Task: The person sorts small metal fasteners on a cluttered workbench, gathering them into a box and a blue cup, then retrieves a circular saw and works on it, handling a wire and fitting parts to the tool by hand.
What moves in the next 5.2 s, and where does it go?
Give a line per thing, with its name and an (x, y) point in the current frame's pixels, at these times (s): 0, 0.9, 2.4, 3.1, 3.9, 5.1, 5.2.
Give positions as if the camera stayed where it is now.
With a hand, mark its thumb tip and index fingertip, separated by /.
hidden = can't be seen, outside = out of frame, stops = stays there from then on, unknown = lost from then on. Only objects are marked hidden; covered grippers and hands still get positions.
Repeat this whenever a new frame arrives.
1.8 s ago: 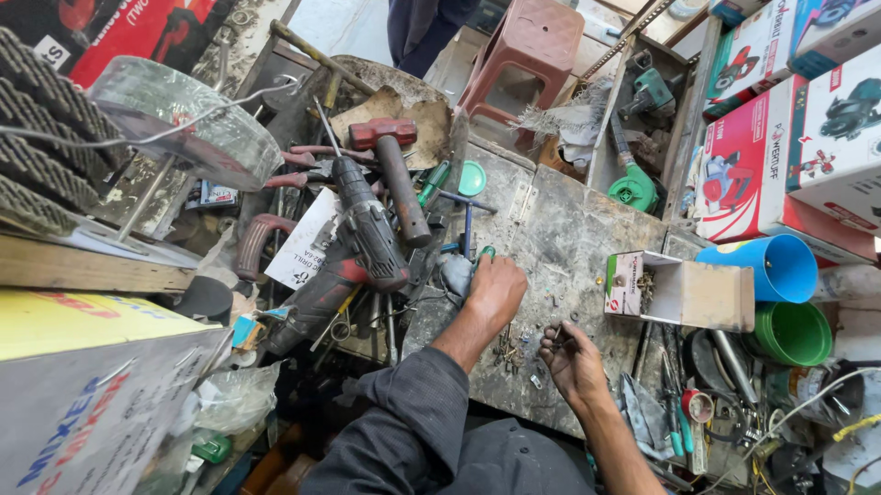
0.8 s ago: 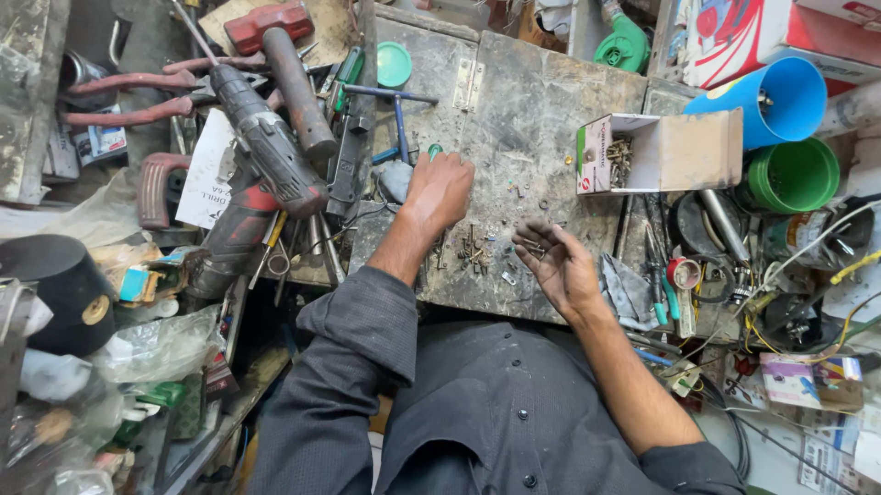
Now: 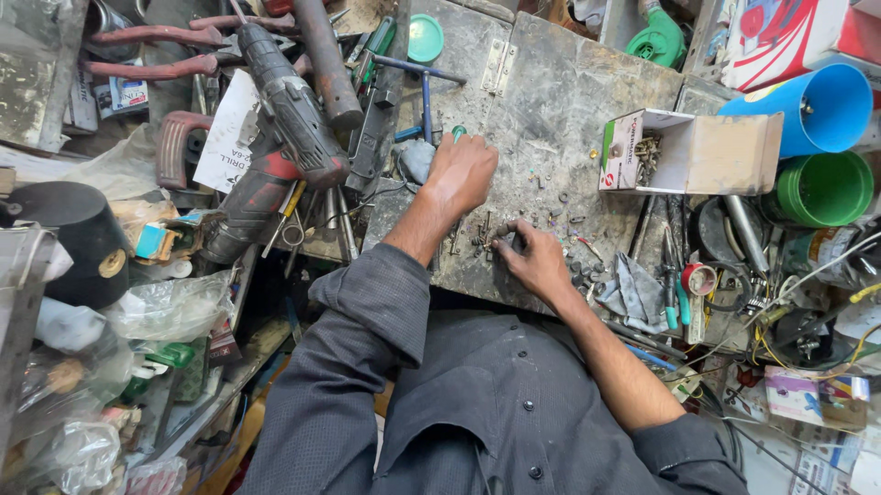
right hand: (496, 245)/(505, 234) (618, 237)/(621, 232) outside (498, 250)/(497, 238) (565, 232)/(561, 223) (523, 233)/(522, 221) (514, 234)/(512, 222)

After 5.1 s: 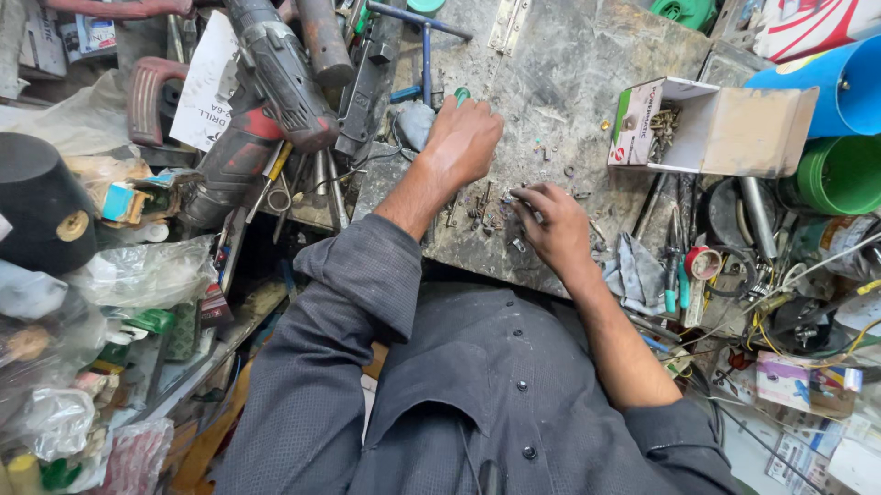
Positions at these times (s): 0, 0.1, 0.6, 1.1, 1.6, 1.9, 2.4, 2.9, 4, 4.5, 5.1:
long thin screw: hidden hidden hidden hidden hidden hidden hidden hidden (489, 197) (528, 192) hidden
right hand: (517, 205)/(517, 192) (509, 206)/(507, 193) (533, 220)/(530, 221) (521, 235)/(527, 232) (497, 238)/(506, 220) (515, 235)/(526, 226) (590, 197)/(599, 195) (828, 137)/(837, 150) (489, 211)/(502, 181) (548, 184)/(556, 181) outside

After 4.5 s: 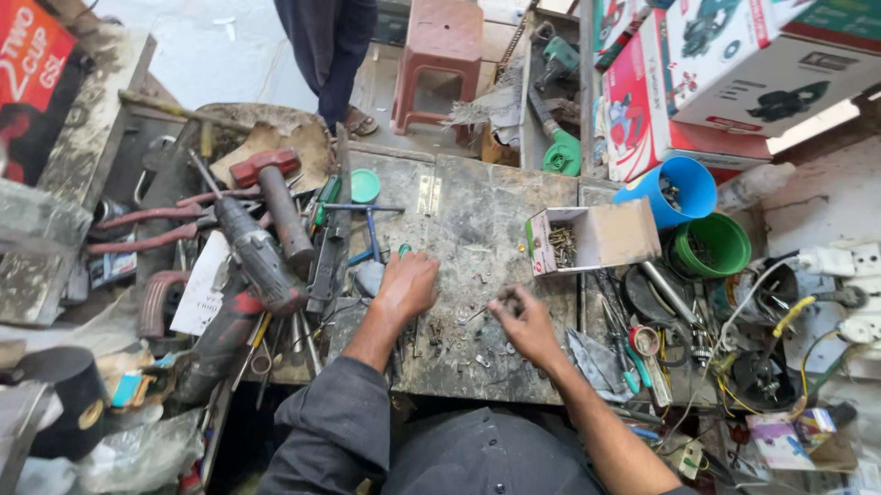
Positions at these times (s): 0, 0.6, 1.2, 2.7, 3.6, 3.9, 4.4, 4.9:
bunch of small metal fasteners: hidden hidden hidden hidden hidden (493, 324) (505, 324) (518, 323)
right hand: (490, 305)/(496, 300) (731, 198)/(750, 198) (441, 329)/(441, 320) (531, 328)/(540, 328) (441, 328)/(442, 318) (496, 306)/(488, 312) (457, 351)/(455, 341) (522, 309)/(515, 313)

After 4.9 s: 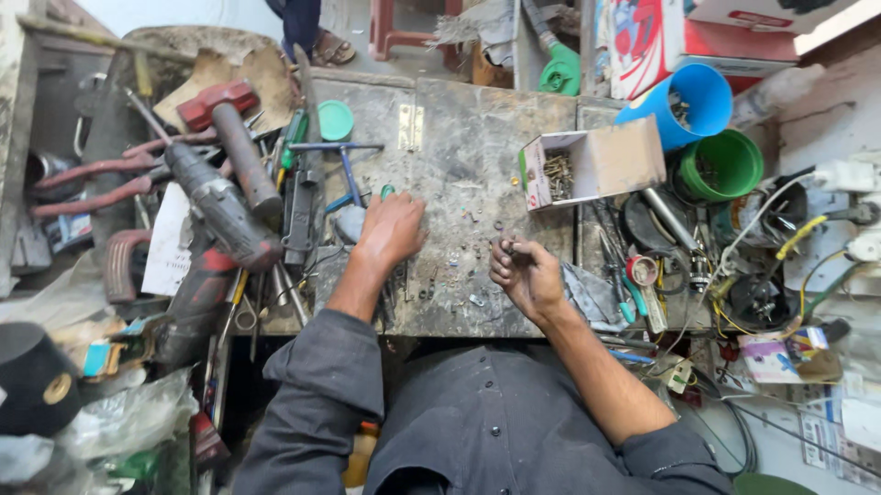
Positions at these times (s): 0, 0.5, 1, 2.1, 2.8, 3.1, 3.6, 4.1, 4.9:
bunch of small metal fasteners: (513, 260) (595, 231) hidden hidden hidden hidden hidden hidden hidden
right hand: (518, 245)/(510, 250) (643, 215)/(604, 196) (834, 149)/(827, 120) (508, 234)/(503, 234) (485, 253)/(481, 257) (460, 264)/(448, 266) (483, 250)/(476, 244) (634, 192)/(645, 186) (481, 256)/(478, 243)

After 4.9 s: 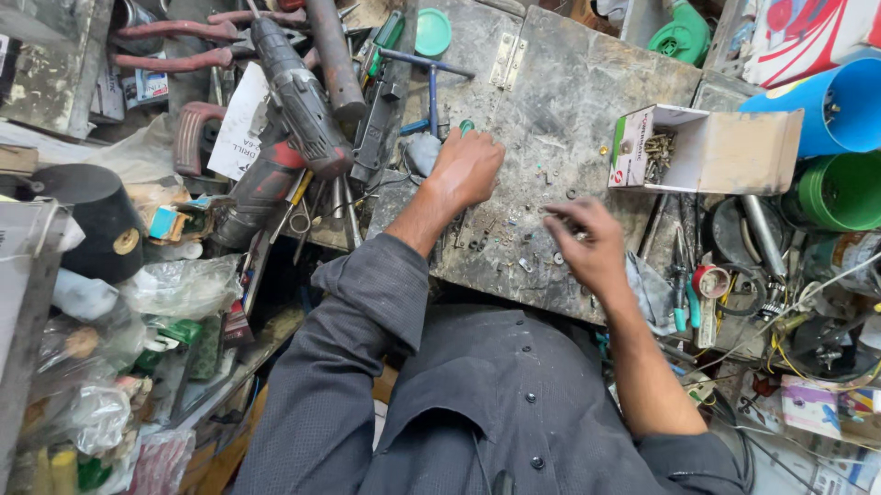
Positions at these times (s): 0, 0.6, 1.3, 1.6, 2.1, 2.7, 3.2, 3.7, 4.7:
right hand: (548, 222)/(549, 208) (532, 229)/(525, 219) (844, 162)/(876, 144) outside (563, 215)/(566, 203) (569, 223)/(558, 222) (652, 207)/(641, 206) (871, 210)/outside (494, 250)/(492, 241)

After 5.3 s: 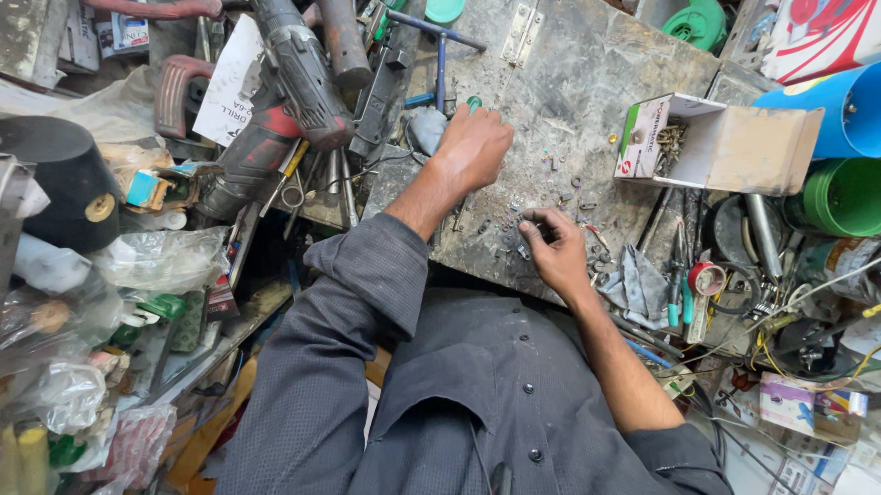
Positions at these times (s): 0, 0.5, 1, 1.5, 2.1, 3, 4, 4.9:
left hand: (488, 152)/(495, 146) (488, 156)/(496, 145) (487, 162)/(493, 144) (487, 165)/(488, 146) (488, 167)/(486, 145) (481, 165)/(483, 134) (484, 168)/(481, 145) (567, 182)/(601, 117)
right hand: (523, 225)/(526, 217) (517, 231)/(519, 217) (516, 236)/(523, 228) (605, 225)/(606, 218) (514, 235)/(518, 227) (755, 231)/(753, 229) (787, 233)/(802, 222) (696, 145)/(715, 141)

